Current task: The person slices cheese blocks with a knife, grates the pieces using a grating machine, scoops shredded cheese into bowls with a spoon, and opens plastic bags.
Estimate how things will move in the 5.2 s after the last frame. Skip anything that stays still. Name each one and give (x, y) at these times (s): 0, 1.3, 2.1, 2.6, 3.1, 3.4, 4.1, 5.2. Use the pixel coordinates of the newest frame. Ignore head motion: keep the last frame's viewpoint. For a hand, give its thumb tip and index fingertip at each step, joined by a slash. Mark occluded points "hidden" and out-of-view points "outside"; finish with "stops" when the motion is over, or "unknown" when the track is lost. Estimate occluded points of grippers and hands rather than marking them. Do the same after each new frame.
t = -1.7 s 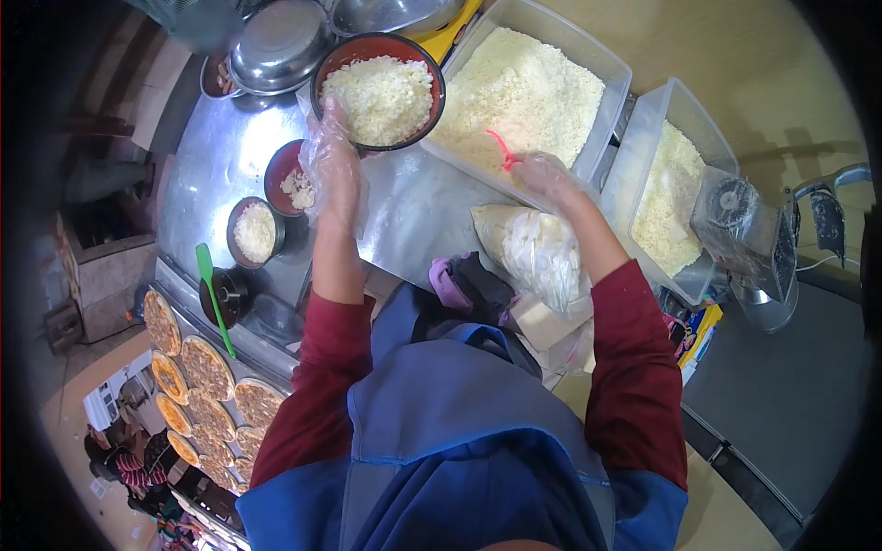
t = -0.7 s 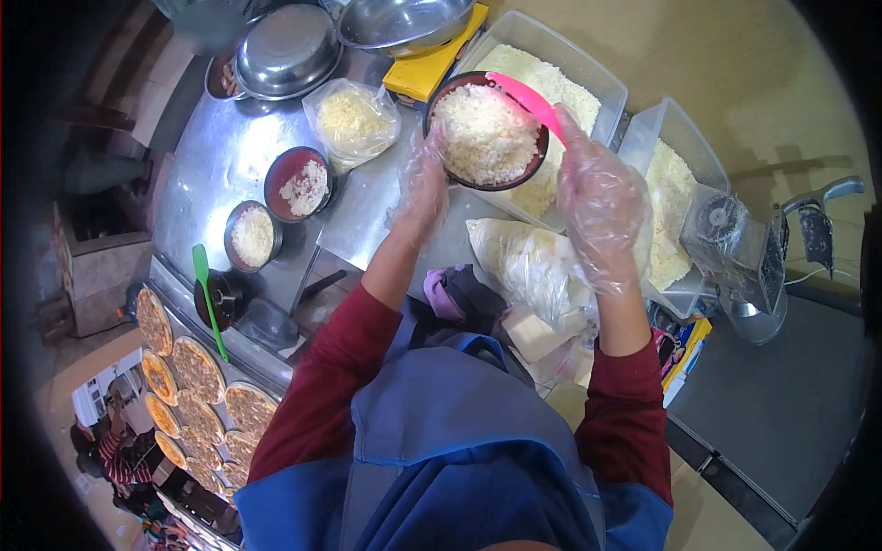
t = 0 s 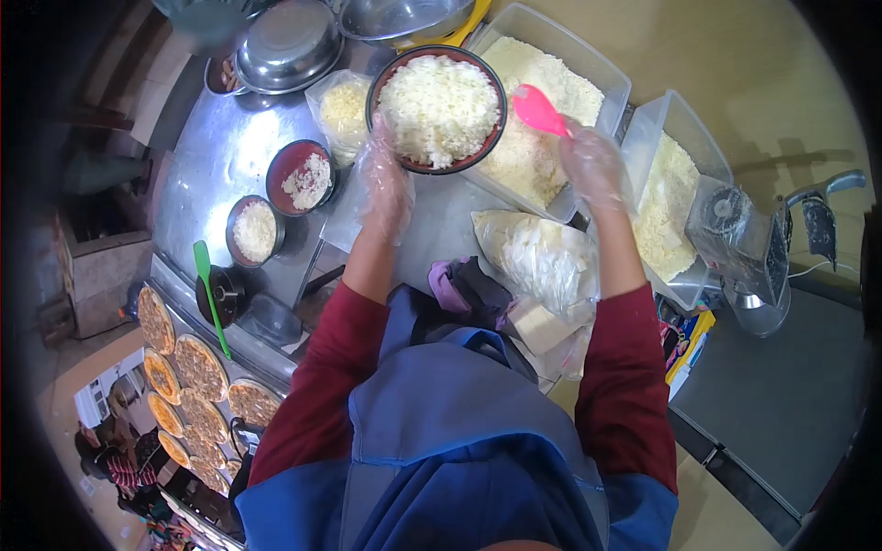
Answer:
red and black bowl: (437, 109) (450, 118) (476, 128) (451, 128) (401, 120) (417, 116) (487, 128) (220, 184)
pink plastic spoon: (542, 113) (558, 112) (517, 170) (585, 121) (515, 153) (516, 149) (538, 126) (543, 147)
left hand: (376, 117)/(391, 106) (405, 125)/(401, 114) (413, 130)/(434, 114) (389, 134)/(407, 122) (349, 138)/(359, 127) (374, 130)/(364, 127) (430, 127)/(454, 118) (209, 200)/(207, 207)
right hand: (567, 136)/(562, 122) (589, 150)/(577, 137) (574, 208)/(559, 166) (613, 167)/(613, 135) (529, 169)/(530, 164) (533, 169)/(532, 161) (581, 178)/(575, 145) (569, 181)/(564, 160)

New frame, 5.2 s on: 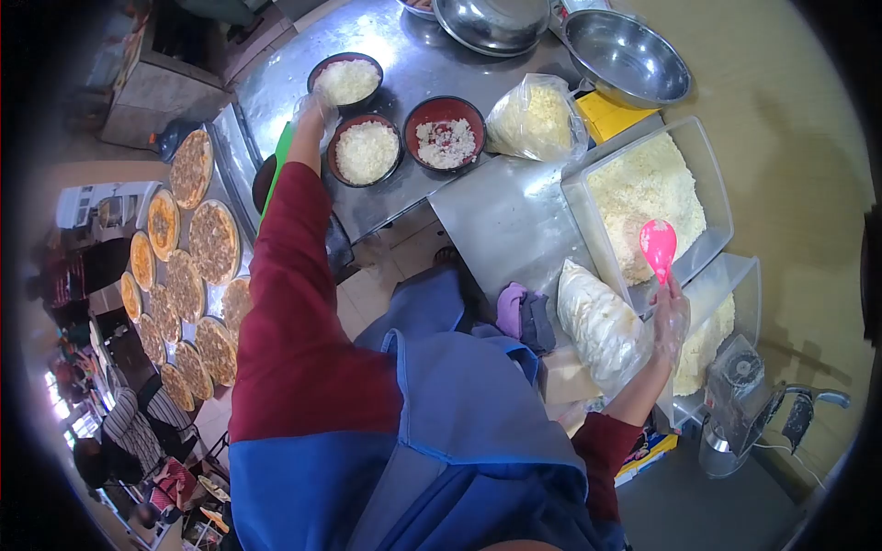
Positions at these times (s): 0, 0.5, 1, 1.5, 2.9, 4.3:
red and black bowl: (445, 134) (445, 134) (450, 152) (621, 197) (617, 193) (612, 201)
pink plastic spoon: (659, 249) (659, 241) (672, 235) (666, 240) (660, 252) (674, 237)
left hand: (328, 90)/(318, 94) (411, 150)/(421, 167) (439, 181)/(452, 175) (598, 219)/(608, 224) (610, 205)/(573, 160) (590, 184)/(563, 168)
right hand: (663, 288)/(666, 268) (664, 277)/(675, 251) (674, 282)/(675, 264) (663, 292)/(681, 264) (663, 268)/(663, 261) (677, 256)/(675, 248)

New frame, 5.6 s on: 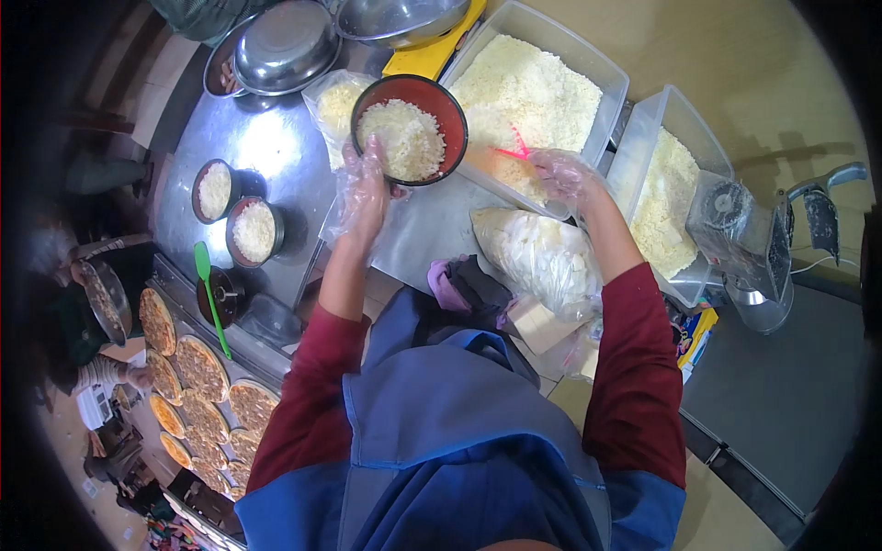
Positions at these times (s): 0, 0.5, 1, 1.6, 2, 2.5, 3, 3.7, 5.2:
red and black bowl: (409, 129) (483, 123) (407, 123) (409, 126) (455, 126) (479, 138) (410, 135) (463, 143) (473, 156)
pink plastic spoon: (517, 149) (529, 109) (554, 121) (520, 162) (579, 120) (575, 118) (521, 130) (557, 130) hidden
thin whitish plastic scrap: hidden hidden (445, 107) (445, 107) (445, 107) (445, 107) (445, 107) hidden (518, 150)
left hand: (371, 135)/(361, 133) (433, 122)/(443, 125) (356, 134)/(387, 137) (371, 135)/(367, 130) (416, 130)/(409, 130) (425, 143)/(439, 136) (359, 151)/(375, 147) (411, 147)/(407, 141) (436, 163)/(417, 146)
right hand: (535, 162)/(526, 159) (562, 159)/(551, 118) (571, 147)/(574, 140) (534, 167)/(532, 175) (587, 140)/(585, 134) (608, 167)/(594, 121) (534, 145)/(533, 134) (589, 153)/(582, 136) (522, 158)/(523, 139)

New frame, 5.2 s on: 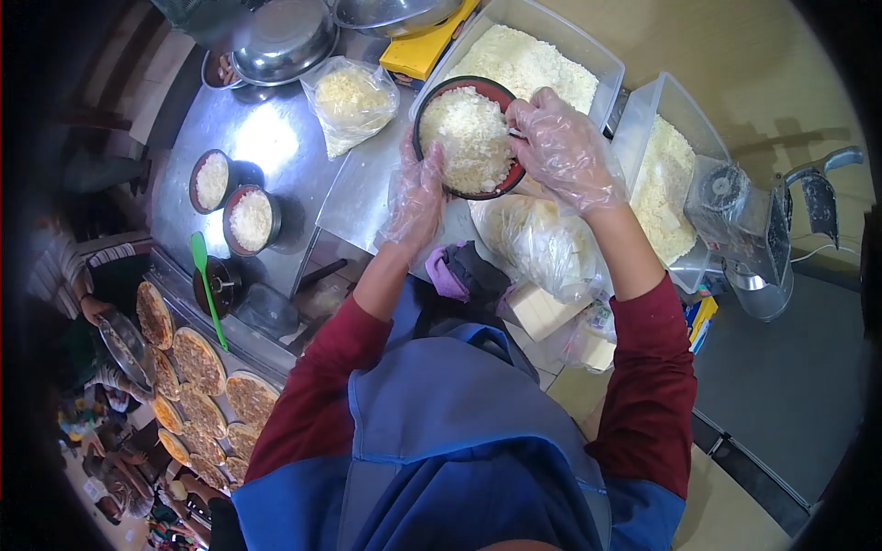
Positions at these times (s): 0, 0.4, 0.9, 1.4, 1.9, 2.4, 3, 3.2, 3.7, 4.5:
red and black bowl: (470, 136) (480, 141) (483, 143) (492, 143) (489, 142) (479, 137) (470, 130) (464, 126) (428, 126) (390, 125)
pink plastic spoon: hidden (554, 178) (554, 178) (554, 178) (554, 178) (554, 178) (554, 178) (554, 178) (513, 134) (501, 122)
thin whitish plastic scrap: (514, 131) (523, 132) (523, 130) (540, 135) (545, 140) (617, 232) hidden hidden hidden hidden
left hand: (432, 142)/(414, 128) (446, 149)/(429, 137) (450, 146)/(427, 127) (462, 149)/(434, 129) (456, 144)/(437, 130) (438, 136)/(437, 130) (422, 130)/(426, 126) (411, 125)/(431, 128) (379, 117)/(370, 117) (342, 131)/(354, 128)
right hand: (518, 137)/(519, 118) (538, 131)/(538, 124) (534, 137)/(538, 132) (564, 131)/(569, 129) (571, 127)/(574, 121) (650, 228)/(656, 229) (618, 252)/(622, 252) (624, 250)/(627, 248) (529, 151)/(533, 133) (510, 151)/(517, 148)

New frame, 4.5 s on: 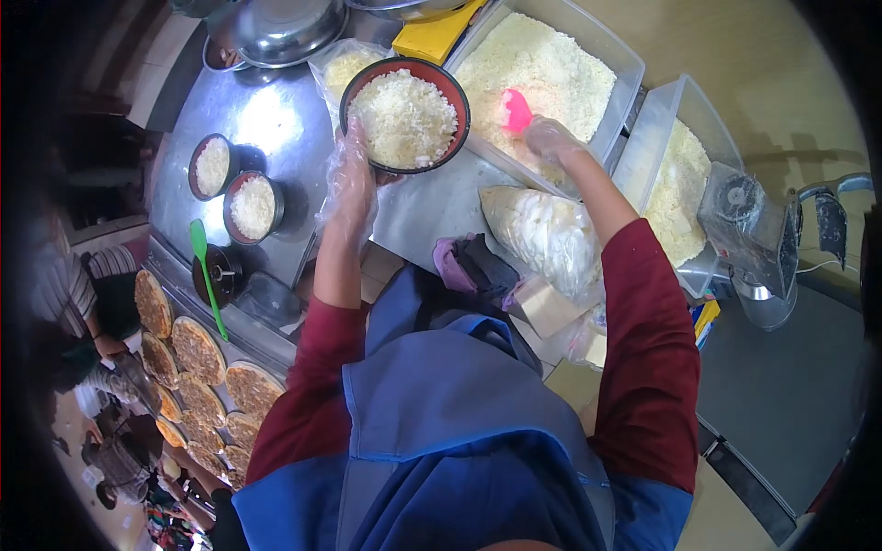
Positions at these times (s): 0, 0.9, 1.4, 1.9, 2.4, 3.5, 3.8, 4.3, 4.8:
red and black bowl: (405, 114) (460, 101) (370, 137) (299, 154) (285, 134) stops
pink plastic spoon: (517, 113) (526, 101) (521, 76) (538, 142) (545, 156) stops
small cheese block: (595, 351) (595, 351) (595, 351) (595, 351) (595, 351) (597, 353) (593, 349) (605, 336) (617, 318)
clear plastic cheese wrapper with printed label: (590, 340) (590, 340) (590, 340) (590, 340) (590, 340) (597, 335) (590, 332) (595, 339) (600, 322)
left hand: (353, 119)/(364, 115) (395, 110)/(408, 104) (313, 167)/(346, 146) (279, 178)/(293, 170) (287, 167)/(299, 166) (605, 368)/(607, 349) (602, 363)/(600, 343) (605, 354)/(603, 332) (600, 324)/(600, 299)
right hand: (524, 143)/(531, 141) (561, 147)/(563, 118) (546, 120)/(532, 105) (537, 163)/(546, 159) (694, 274)/(701, 258) (595, 359)/(604, 331) (591, 363)/(592, 331) (599, 353)/(605, 324) (610, 326)/(624, 294)

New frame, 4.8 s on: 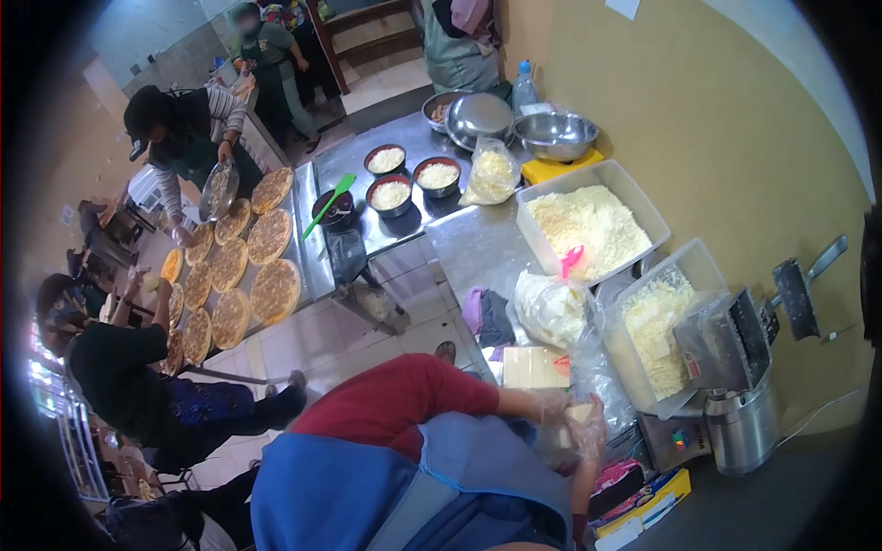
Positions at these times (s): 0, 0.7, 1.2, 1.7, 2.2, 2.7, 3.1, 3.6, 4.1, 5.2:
small cheese block: (579, 417) (761, 371) (743, 325) (743, 325) hidden hidden hidden hidden hidden hidden
grating machine press lever: (801, 292) (801, 292) (791, 284) (801, 297) (776, 322) (766, 328) (744, 323) stops
left hand: (561, 421)/(571, 404) (557, 428)/(580, 403) (537, 397)/(551, 373) (597, 370)/(616, 334) (823, 332)/(818, 267) (795, 385)/(803, 352) (783, 397)/(792, 365) (782, 400)/(789, 373) (770, 405)/(778, 380) (753, 405)/(758, 386)
right hand: (569, 415)/(593, 396) (759, 380)/(783, 369) (807, 265)/(826, 292) (837, 270)/(829, 270) (821, 317)/(807, 312) (808, 338)/(794, 331) (795, 353)/(782, 346) (777, 364)/(764, 358) (759, 371)/(747, 366) (740, 370)/(727, 370)

